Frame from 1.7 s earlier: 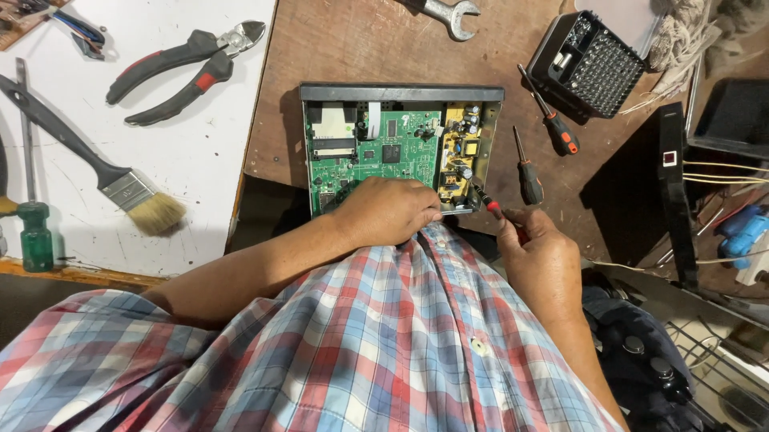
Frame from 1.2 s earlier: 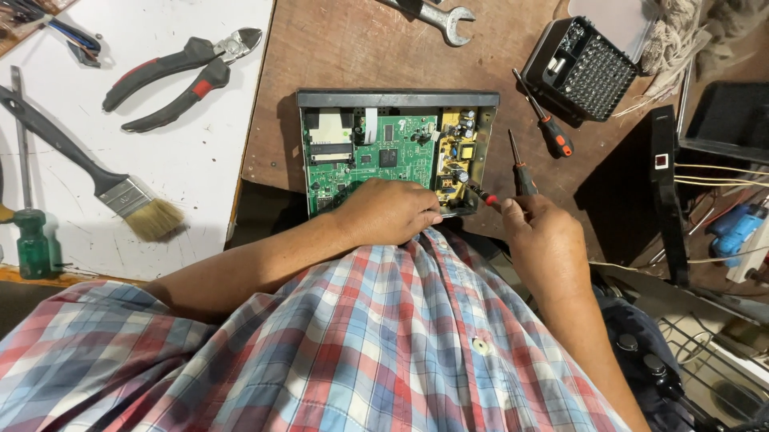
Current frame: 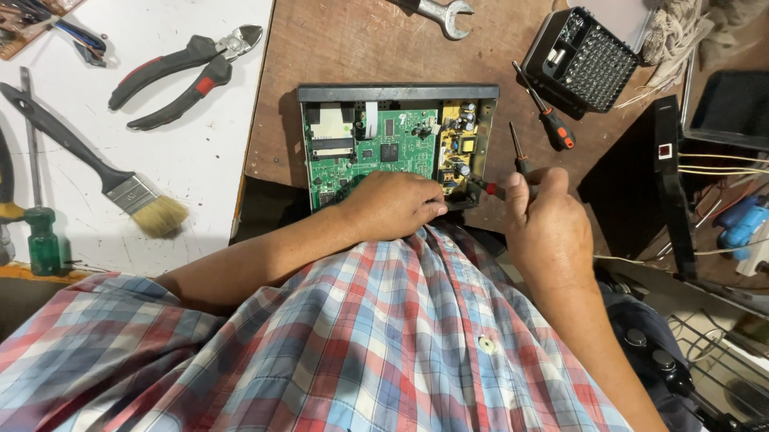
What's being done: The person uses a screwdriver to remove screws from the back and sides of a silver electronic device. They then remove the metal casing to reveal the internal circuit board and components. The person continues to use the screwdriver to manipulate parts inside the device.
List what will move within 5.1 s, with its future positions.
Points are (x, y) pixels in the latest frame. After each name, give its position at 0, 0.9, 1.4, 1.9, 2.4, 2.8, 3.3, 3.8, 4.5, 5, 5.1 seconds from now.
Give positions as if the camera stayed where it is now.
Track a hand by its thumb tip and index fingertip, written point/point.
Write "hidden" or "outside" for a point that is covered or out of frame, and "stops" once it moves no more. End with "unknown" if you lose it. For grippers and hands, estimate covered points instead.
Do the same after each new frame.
open metal device chassis with green circuit board: (396, 148) (398, 142) (393, 143) (402, 151) (400, 145) (389, 130) (404, 154) stops
red and black precision bit screwdriver: (495, 190) (507, 181) (496, 176) (498, 180) (500, 183) (504, 187) (551, 215) (520, 229) (503, 235) (494, 238) (493, 240)
left hand: (442, 209)/(441, 204) (490, 174)/(500, 175) (489, 188)/(495, 169) (486, 179)/(494, 176) (465, 166)/(470, 156) (466, 158)/(464, 156) (476, 188)/(468, 182) (335, 166)/(340, 163) (240, 89)/(229, 52) (210, 4)/(227, 1) outside
right hand: (512, 186)/(529, 187) (514, 175)/(537, 188) (506, 167)/(537, 185) (532, 170)/(535, 168) (523, 174)/(522, 153) (511, 192)/(514, 188) (577, 215)/(577, 206) (544, 212)/(522, 216) (520, 207)/(498, 211) (511, 208)/(491, 216) (512, 210)/(492, 217)

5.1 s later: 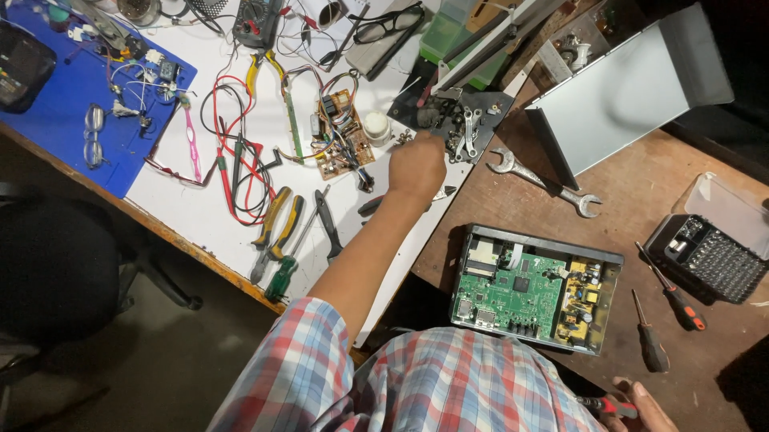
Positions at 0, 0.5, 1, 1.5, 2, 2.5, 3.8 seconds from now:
red and black precision bit screwdriver: (613, 407) (615, 418) (638, 369) (657, 319) (638, 291) (622, 274) (625, 249)
left hand: (425, 161)/(435, 159) (422, 146)/(427, 136) (468, 245)/(472, 237) (500, 292)/(507, 288) (502, 288)/(508, 285) (524, 281)/(531, 278) (587, 250)/(582, 253)
right hand: (637, 378)/(612, 382) (650, 398)/(613, 398) (667, 391)/(661, 383) (649, 319)/(660, 317) (634, 289)/(644, 291) (609, 276)/(626, 272) (625, 260)/(625, 253)

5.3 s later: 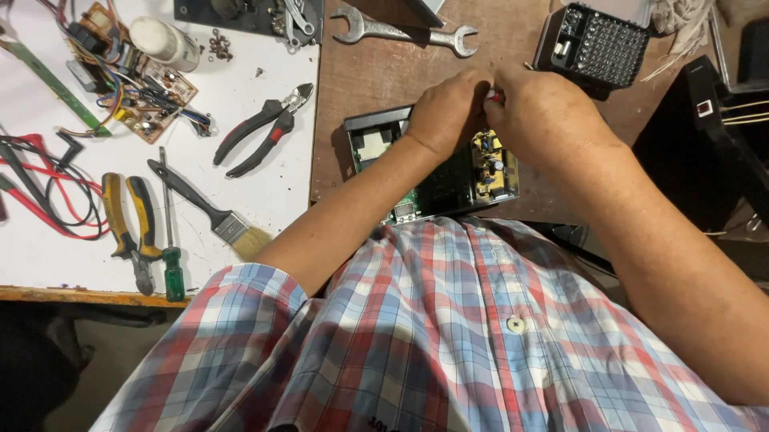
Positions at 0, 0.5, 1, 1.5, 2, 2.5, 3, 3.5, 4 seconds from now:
red and black precision bit screwdriver: (491, 95) (492, 94) (495, 105) (494, 110) (512, 110) (530, 111) (549, 111) (604, 89) (524, 129)
yellow power supply board: (489, 163) (489, 163) (489, 163) (489, 163) (489, 163) (486, 155) (495, 155) (507, 157) (523, 165)
left hand: (488, 108)/(488, 102) (477, 101)/(494, 69) (445, 130)/(440, 119) (463, 142)/(453, 137) (462, 132)/(454, 120) (461, 133)/(455, 119) (479, 119)/(463, 113) (493, 117)/(489, 119) (510, 124)/(496, 135)
right hand: (493, 99)/(509, 99) (500, 107)/(508, 96) (503, 100)/(499, 78) (496, 108)/(497, 87) (527, 97)/(531, 88) (536, 108)/(526, 110) (563, 125)/(559, 118) (629, 91)/(643, 95) (524, 154)/(534, 134)

